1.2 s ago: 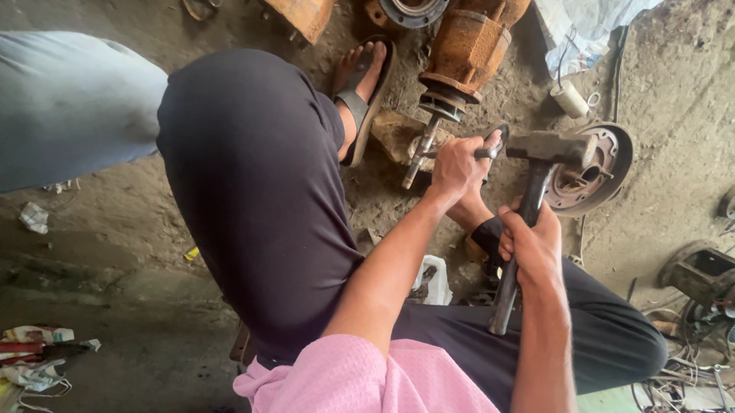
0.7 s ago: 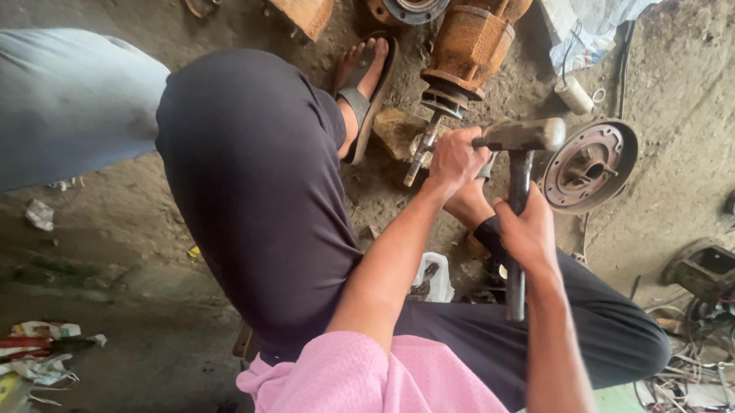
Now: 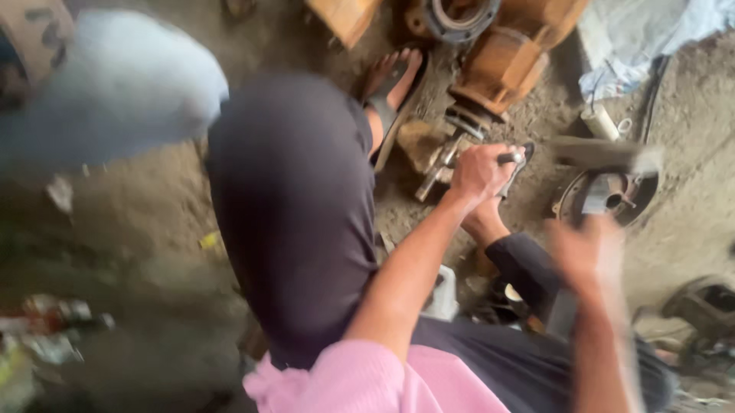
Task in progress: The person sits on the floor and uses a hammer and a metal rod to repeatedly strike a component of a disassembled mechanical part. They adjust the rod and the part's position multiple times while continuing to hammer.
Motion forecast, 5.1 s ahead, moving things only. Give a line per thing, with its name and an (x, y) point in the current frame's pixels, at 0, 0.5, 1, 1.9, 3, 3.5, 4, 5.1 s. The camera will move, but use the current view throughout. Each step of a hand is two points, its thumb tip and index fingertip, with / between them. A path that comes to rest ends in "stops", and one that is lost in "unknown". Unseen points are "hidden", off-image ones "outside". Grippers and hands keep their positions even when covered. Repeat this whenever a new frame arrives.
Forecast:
hammer with dark metal handle: (597, 195) (590, 217) (552, 177) (639, 212) outside (624, 216) (579, 222) (612, 207)
short metal rod: (501, 159) (503, 160) (499, 154) (513, 166) (499, 158) (506, 176) (498, 157) (504, 184)
left hand: (517, 156)/(511, 155) (519, 151)/(504, 162) (517, 155)/(505, 158) (525, 158)/(517, 163) (518, 153)/(499, 161) (525, 157)/(525, 150) (514, 151)/(502, 161) (517, 179)/(527, 153)
right hand: (566, 219)/(579, 213) (551, 242)/(566, 241) (538, 210)/(550, 202) (591, 241)/(609, 238) (685, 210)/(695, 203) (575, 238)/(590, 228) (546, 246)/(560, 245) (571, 235)/(585, 233)

